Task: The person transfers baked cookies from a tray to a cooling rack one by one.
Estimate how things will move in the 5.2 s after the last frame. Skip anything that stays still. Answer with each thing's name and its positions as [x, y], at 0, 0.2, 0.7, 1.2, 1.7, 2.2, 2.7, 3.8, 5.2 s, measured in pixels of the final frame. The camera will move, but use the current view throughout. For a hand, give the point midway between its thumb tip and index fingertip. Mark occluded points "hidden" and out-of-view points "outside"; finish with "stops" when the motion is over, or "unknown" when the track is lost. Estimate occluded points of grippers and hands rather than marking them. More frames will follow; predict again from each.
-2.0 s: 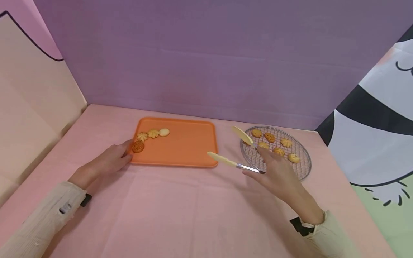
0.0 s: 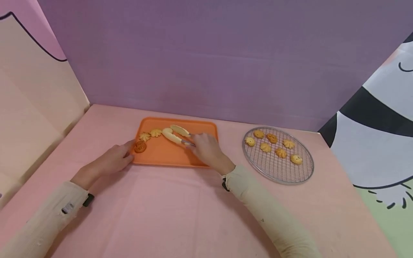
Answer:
metal tongs with cream tips: [188, 140] [189, 140] [193, 144] [186, 142] [196, 144] [209, 151] [226, 158] [267, 165] [272, 168]
pale smooth round cookie: [168, 130] [168, 132] [167, 136] [167, 136] [174, 137] [186, 143] [202, 147] [244, 150] [252, 153]
right hand: [197, 144] [198, 145] [203, 146] [196, 143] [205, 145] [219, 155] [235, 161] [275, 169] [281, 170]

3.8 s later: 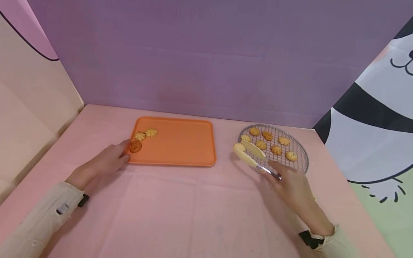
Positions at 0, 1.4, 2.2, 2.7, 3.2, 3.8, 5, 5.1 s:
metal tongs with cream tips: [262, 163] [267, 165] [243, 163] [221, 160] [199, 154] [180, 142] [167, 138] [167, 138]
pale smooth round cookie: [239, 148] [247, 151] stops
right hand: [270, 167] [275, 167] [251, 164] [230, 161] [207, 154] [191, 150] [179, 144] [178, 144]

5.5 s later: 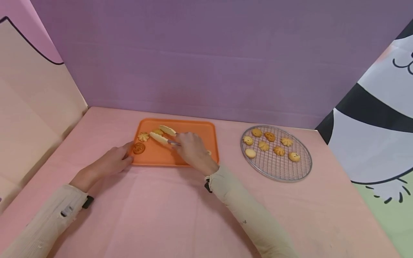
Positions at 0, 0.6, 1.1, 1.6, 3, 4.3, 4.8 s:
metal tongs with cream tips: [173, 139] [184, 143] [193, 148] [203, 154] [254, 168] [287, 172] [286, 170]
golden flower-shaped cookie: [158, 133] [166, 135] [173, 140] [181, 143] [231, 153] [267, 155] [264, 156]
right hand: [183, 145] [194, 145] [203, 151] [213, 157] [263, 173] [295, 175] [294, 174]

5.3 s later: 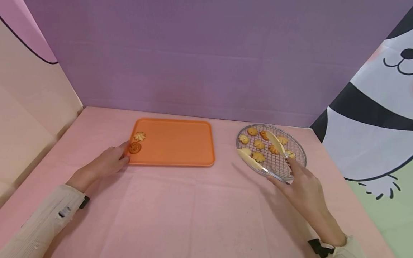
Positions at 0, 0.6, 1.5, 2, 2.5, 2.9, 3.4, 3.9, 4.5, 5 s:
metal tongs with cream tips: [276, 163] [241, 160] [193, 155] [179, 153] [164, 148] [157, 148] [156, 147] [158, 145] [165, 148] [170, 154]
dark brown swirl cookie: [134, 147] [134, 147] [134, 147] [134, 147] [134, 147] [134, 147] [136, 145] [139, 142] [145, 143] [148, 148]
right hand: [282, 166] [252, 164] [205, 156] [191, 154] [176, 149] [169, 148] [168, 148] [171, 147] [177, 149] [182, 154]

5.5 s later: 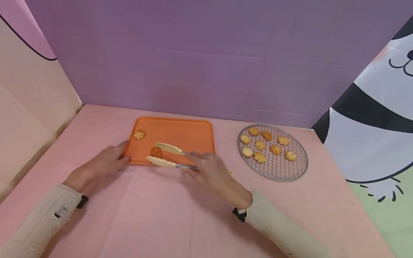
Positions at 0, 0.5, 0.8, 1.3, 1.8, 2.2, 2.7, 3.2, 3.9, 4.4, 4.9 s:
metal tongs with cream tips: [179, 159] [195, 166] [211, 165] [243, 166] [275, 174] [288, 182] [296, 185] [295, 185] [282, 182] [257, 174] [235, 169]
dark brown swirl cookie: [156, 153] [170, 157] [187, 155] [221, 152] [252, 157] [264, 163] [272, 167] [269, 170] stops
right hand: [192, 161] [206, 168] [223, 168] [254, 170] [284, 178] [298, 185] [305, 188] [302, 188] [289, 187] [269, 179] [247, 171]

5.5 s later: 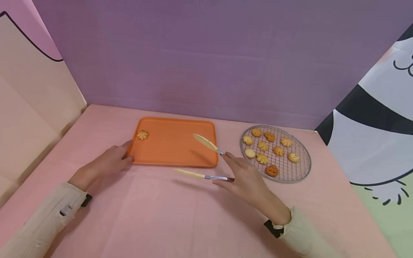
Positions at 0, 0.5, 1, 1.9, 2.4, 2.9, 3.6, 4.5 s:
metal tongs with cream tips: [212, 164] [193, 154] [180, 148] [168, 140] [163, 139] [160, 141] [164, 144] [173, 145]
speckled flower-shaped cookie: [143, 135] [143, 135] [143, 135] [143, 135] [143, 135] [143, 134] [146, 139] [152, 136]
right hand: [225, 167] [206, 156] [191, 148] [180, 144] [175, 143] [174, 146] [176, 144] [186, 147]

